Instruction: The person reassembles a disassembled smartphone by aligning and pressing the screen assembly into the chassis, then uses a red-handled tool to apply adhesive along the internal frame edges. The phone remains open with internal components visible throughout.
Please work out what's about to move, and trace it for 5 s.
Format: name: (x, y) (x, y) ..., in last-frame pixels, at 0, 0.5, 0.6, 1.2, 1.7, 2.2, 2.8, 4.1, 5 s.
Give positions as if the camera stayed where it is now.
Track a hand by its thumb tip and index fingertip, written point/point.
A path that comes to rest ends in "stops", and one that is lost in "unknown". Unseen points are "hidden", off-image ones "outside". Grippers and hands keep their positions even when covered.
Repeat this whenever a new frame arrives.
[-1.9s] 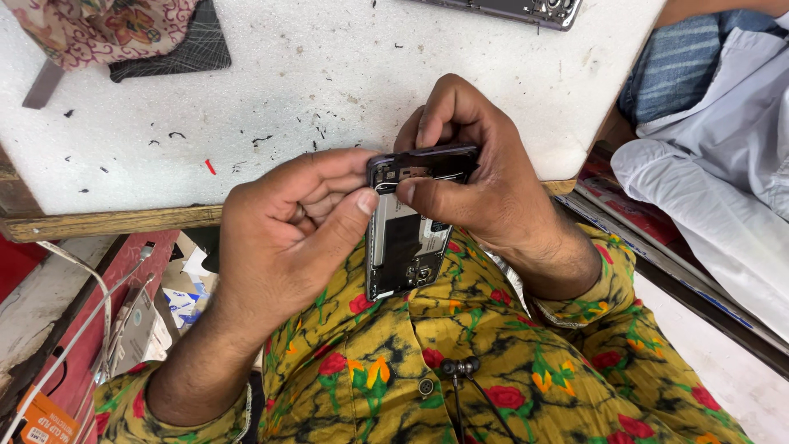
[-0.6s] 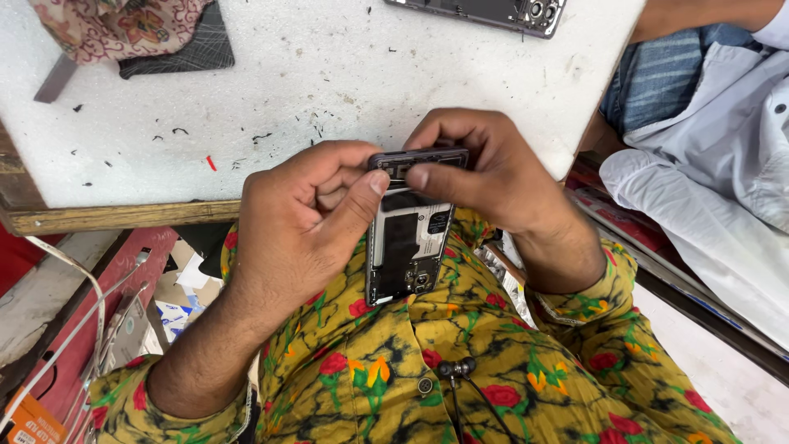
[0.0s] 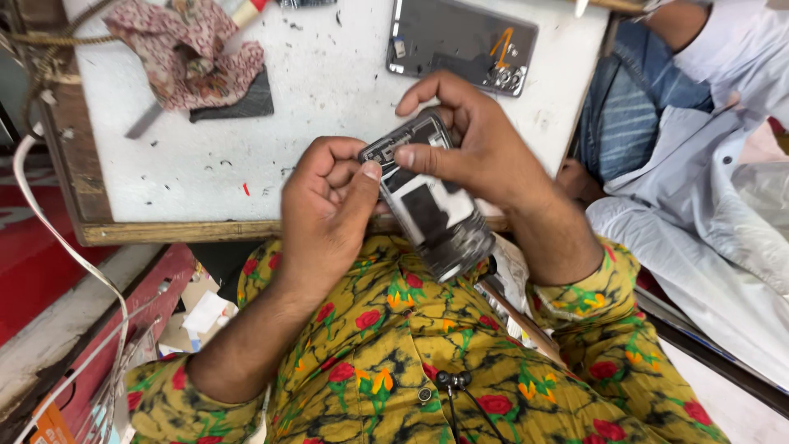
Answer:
open smartphone chassis: (427, 197) (433, 155) (432, 156) (447, 151) (449, 153) (449, 153) (449, 153) (457, 148) (462, 142)
pink floral cloth bundle: (187, 55) (187, 55) (187, 55) (187, 55) (69, 16) (207, 81) stops
red-handled screwdriver: (250, 9) (250, 9) (250, 9) (250, 9) (250, 9) outside (431, 10) (356, 140) (356, 132)
left hand: (374, 172)/(375, 161) (383, 167)/(378, 165) (384, 168)/(379, 164) (234, 130)/(211, 88) (103, 82)/(74, 58) (261, 39)/(241, 4) (421, 29)/outside (367, 160)/(305, 116) (369, 161)/(312, 123)
right hand: (403, 161)/(408, 129) (403, 201)/(389, 142) (405, 196)/(391, 142) (419, 190)/(390, 151) (398, 204)/(395, 151) (398, 205)/(393, 162) (401, 203)/(397, 163) (405, 196)/(403, 163) (415, 191)/(404, 175)

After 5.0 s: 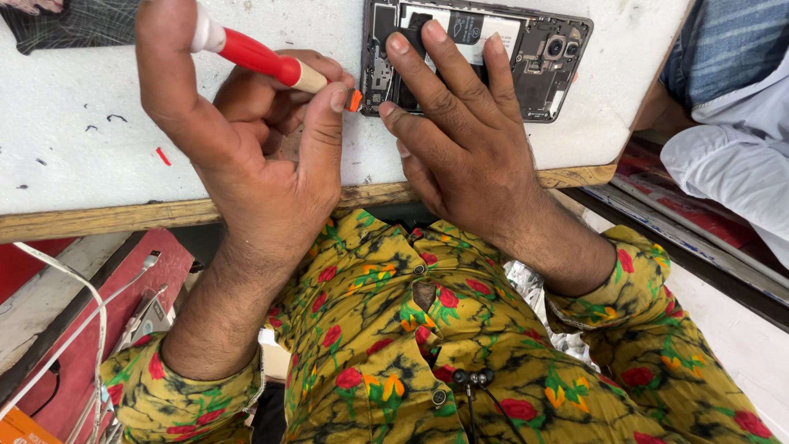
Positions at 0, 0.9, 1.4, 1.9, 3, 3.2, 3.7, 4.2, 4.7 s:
red-handled screwdriver: (276, 65) (259, 73) (268, 75) (313, 0) (248, 45) (276, 98) (280, 92) (300, 123) (286, 130)
left hand: (330, 105)/(199, 57) (315, 102)/(130, 45) (319, 103)/(206, 56) (384, 83)/(344, 65) (312, 99)/(296, 58) (337, 123)/(216, 59) (345, 107)/(210, 83) (357, 117)/(242, 101) (348, 138)/(205, 114)
right hand: (408, 139)/(392, 118) (402, 141)/(394, 103) (410, 138)/(396, 114) (410, 142)/(408, 119) (429, 137)/(396, 122) (428, 139)/(401, 124) (416, 130)/(390, 120) (399, 122)/(386, 120) (386, 160)/(388, 123)

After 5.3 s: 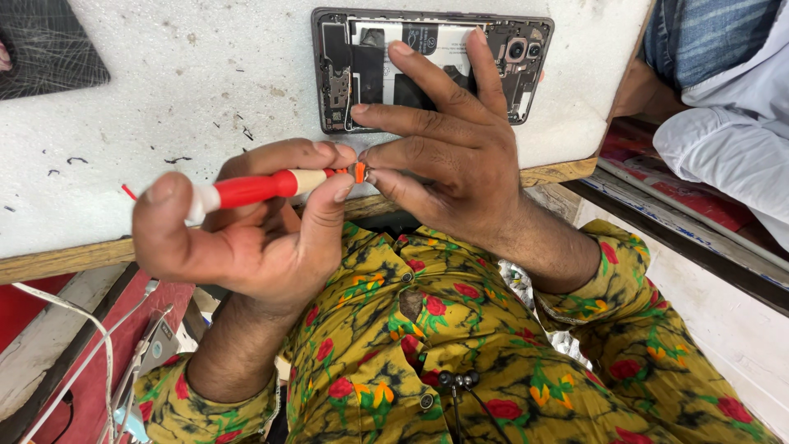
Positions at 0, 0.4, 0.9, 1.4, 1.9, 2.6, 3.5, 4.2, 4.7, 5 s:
open smartphone chassis: (430, 72) (429, 70) (427, 72) (430, 72) (429, 73) (429, 70) (439, 75) (440, 82) stops
red-handled screwdriver: (271, 186) (290, 204) (248, 199) (269, 172) (290, 176) (322, 165) hidden (350, 168) (353, 168) (272, 106)
left hand: (342, 174)/(190, 185) (354, 189)/(228, 209) (319, 173)/(173, 227) (325, 152)/(215, 184) (334, 148)/(293, 144) (375, 191)/(377, 179) (348, 176)/(379, 157) (349, 184)/(387, 174) (380, 188)/(411, 182) (348, 89)/(316, 43)
right hand: (368, 174)/(373, 162) (370, 173)/(378, 163) (367, 158)/(353, 107) (372, 152)/(347, 117) (371, 150)/(344, 116) (373, 146)/(345, 110) (367, 137)/(370, 124) (366, 137)/(364, 122) (367, 145)/(364, 129) (364, 149)/(363, 125)

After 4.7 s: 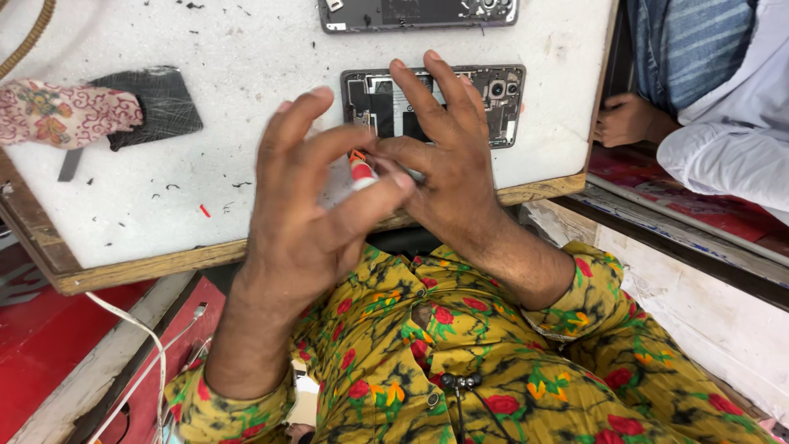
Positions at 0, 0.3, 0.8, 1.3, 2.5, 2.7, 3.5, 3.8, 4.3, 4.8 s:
red-handled screwdriver: (361, 173) (303, 127) outside (259, 159) (286, 163) (286, 162) (293, 168) (300, 172) (387, 190) (377, 155)
left hand: (384, 189)/(403, 178) (356, 116)/(331, 84) outside (303, 147)/(187, 132) (326, 157)/(231, 150) (328, 158)/(233, 148) (336, 165)/(239, 152) (342, 166)/(266, 160) (404, 222)/(435, 216) (398, 174)/(420, 167)
right hand: (377, 163)/(374, 150) (375, 167)/(373, 147) (375, 166)/(374, 152) (370, 167)/(370, 138) (383, 159)/(367, 147) (393, 156)/(366, 144) (400, 156)/(367, 143) (403, 156)/(366, 143) (387, 161)/(375, 146) (400, 158)/(380, 135)

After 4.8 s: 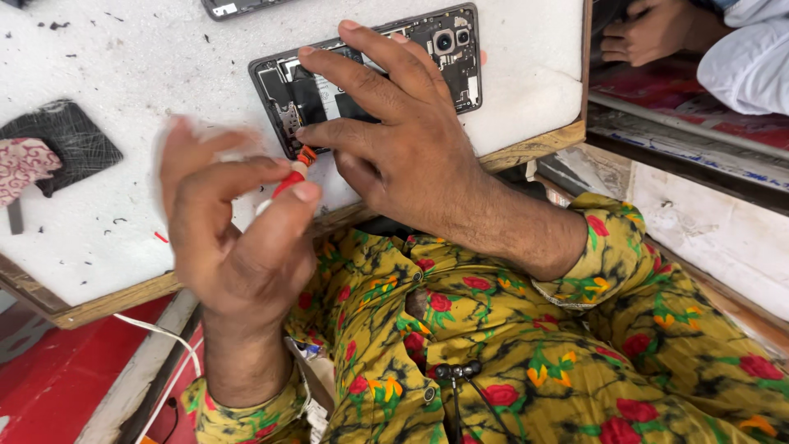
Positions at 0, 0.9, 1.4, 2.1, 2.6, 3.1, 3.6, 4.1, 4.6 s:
open smartphone chassis: (367, 80) (374, 85) (368, 87) (370, 89) (375, 99) stops
red-handled screwdriver: (290, 183) (309, 197) (302, 187) (293, 190) (176, 206) (264, 165) (270, 156) (270, 158) (266, 172)
left hand: (330, 191)/(335, 192) (325, 207)/(337, 201) (328, 203)/(328, 206) (320, 209)/(327, 206) (203, 195)/(162, 159) (305, 173)/(264, 174) (306, 173)/(268, 167) (306, 171)/(264, 164) (304, 172)/(261, 167)
right hand: (352, 157)/(320, 139) (350, 159)/(316, 137) (348, 162)/(318, 141) (341, 165)/(319, 145) (328, 161)/(317, 146) (324, 171)/(315, 154) (336, 166)/(307, 146) (356, 163)/(327, 150) (357, 177)/(330, 161)

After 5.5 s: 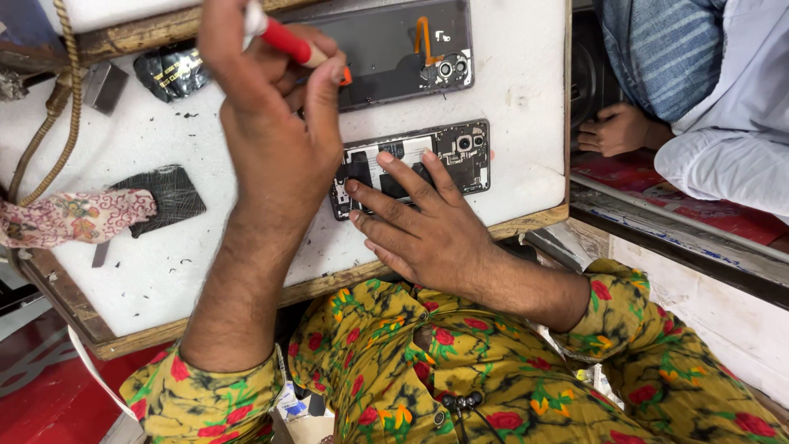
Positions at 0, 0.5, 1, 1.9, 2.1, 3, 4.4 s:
red-handled screwdriver: (296, 47) (299, 23) (281, 61) (215, 93) (323, 68) (309, 63) (312, 56)
left hand: (328, 56)/(248, 13) (330, 31)/outside (304, 84)/(228, 17) (232, 102)/(219, 80) (337, 76)/(270, 32) (328, 66)/(262, 31) (335, 57)/(270, 24)

